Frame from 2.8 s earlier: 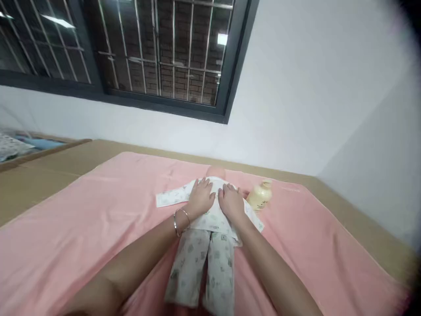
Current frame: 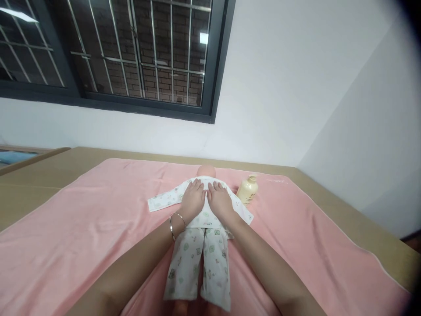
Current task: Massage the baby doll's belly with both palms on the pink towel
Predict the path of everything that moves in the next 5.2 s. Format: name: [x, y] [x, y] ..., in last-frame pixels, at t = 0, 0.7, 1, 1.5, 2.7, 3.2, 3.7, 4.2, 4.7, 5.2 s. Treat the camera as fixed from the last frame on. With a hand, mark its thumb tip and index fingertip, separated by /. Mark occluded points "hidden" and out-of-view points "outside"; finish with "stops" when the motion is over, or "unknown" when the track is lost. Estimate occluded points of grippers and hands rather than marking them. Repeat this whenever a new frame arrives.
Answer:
left hand: [204, 188]/[205, 182] [201, 186]/[198, 179] [203, 191]/[208, 191] [204, 190]/[203, 183] [205, 190]/[201, 180] unknown
right hand: [210, 188]/[211, 181] [210, 185]/[214, 179] [206, 194]/[202, 189] [210, 187]/[211, 180] stops

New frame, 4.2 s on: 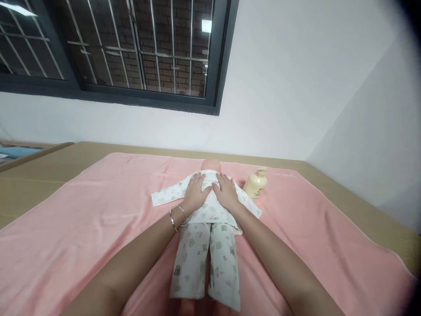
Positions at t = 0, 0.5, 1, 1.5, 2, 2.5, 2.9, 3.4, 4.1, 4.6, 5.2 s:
left hand: [209, 186]/[205, 176] [210, 187]/[208, 181] [209, 185]/[204, 174] [208, 185]/[207, 175] [208, 190]/[208, 180] [207, 185]/[202, 174] [210, 187]/[215, 186] [211, 187]/[202, 173] [212, 186]/[203, 174] [212, 186]/[203, 174] [209, 189]/[214, 185]
right hand: [214, 183]/[216, 174] [214, 185]/[216, 177] [213, 181]/[216, 173] [213, 183]/[212, 176] [212, 192]/[211, 180] [214, 181]/[218, 173] [213, 189]/[209, 183] [215, 181]/[215, 174] [216, 182]/[215, 174] [216, 181]/[215, 174] [212, 191]/[209, 185]

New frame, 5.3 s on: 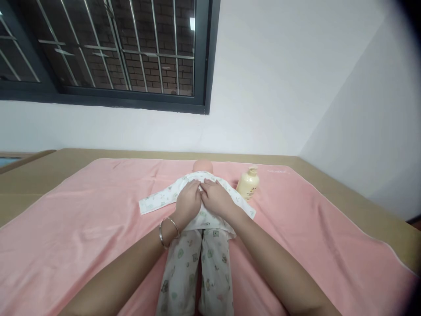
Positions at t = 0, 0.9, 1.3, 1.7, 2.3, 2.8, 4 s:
left hand: [197, 190]/[202, 183] [199, 188]/[195, 178] [198, 191]/[204, 183] [201, 187]/[194, 177] stops
right hand: [203, 191]/[197, 184] [204, 185]/[205, 177] [203, 192]/[198, 184] [204, 187]/[206, 176] [204, 187]/[206, 176] [204, 187]/[205, 176] [199, 190]/[199, 179]

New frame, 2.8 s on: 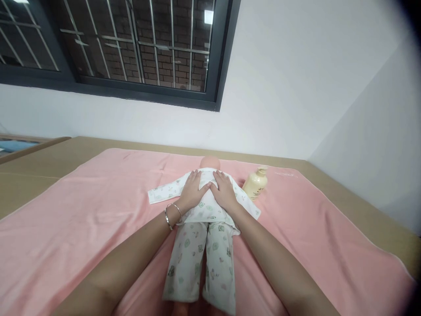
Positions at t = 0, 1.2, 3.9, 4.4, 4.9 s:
baby doll in white patterned pajamas: [208, 212] [207, 211] [207, 211] [207, 210] [199, 204]
left hand: [209, 184]/[202, 172] [203, 180]/[202, 173] [205, 182]/[202, 173] [206, 174]/[200, 167] [233, 154]/[245, 158]

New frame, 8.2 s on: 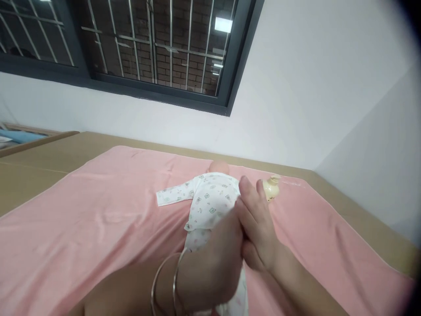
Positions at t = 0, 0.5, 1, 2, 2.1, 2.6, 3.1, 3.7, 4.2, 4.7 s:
left hand: [234, 198]/[253, 188] [214, 174]/[219, 174] [213, 176]/[214, 170] [215, 181]/[218, 179] [216, 182]/[218, 178] [216, 185]/[211, 175] [216, 184]/[211, 175] [214, 181]/[209, 174] [217, 184]/[217, 181] [218, 187]/[213, 186]
right hand: [235, 245]/[232, 201] [215, 193]/[210, 183] [217, 192]/[210, 183] [213, 199]/[207, 186] [217, 192]/[213, 182] [223, 188]/[221, 182] [223, 185]/[227, 177] [224, 183]/[228, 177] [222, 188]/[218, 183] [225, 186]/[224, 186]

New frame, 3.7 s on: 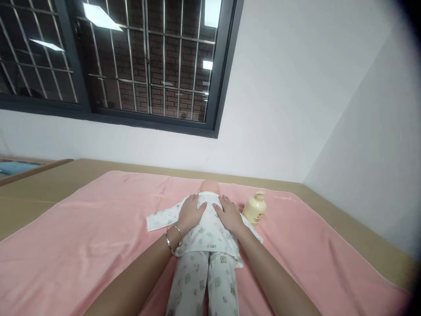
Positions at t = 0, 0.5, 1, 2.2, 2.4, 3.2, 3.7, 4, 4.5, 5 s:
left hand: [205, 201]/[200, 195] [207, 205]/[208, 201] [208, 208]/[204, 206] [209, 204]/[204, 196] [209, 204]/[204, 195] [209, 204]/[205, 196] [208, 204]/[204, 196] [207, 209]/[208, 212] [209, 214]/[210, 205] [208, 205]/[199, 197]
right hand: [214, 203]/[219, 196] [212, 209]/[208, 203] [215, 206]/[215, 206] [217, 202]/[219, 198] [217, 202]/[219, 198] [218, 202]/[219, 198] [214, 207]/[215, 201] [211, 215]/[208, 205] [210, 222]/[210, 204] [217, 203]/[220, 198]

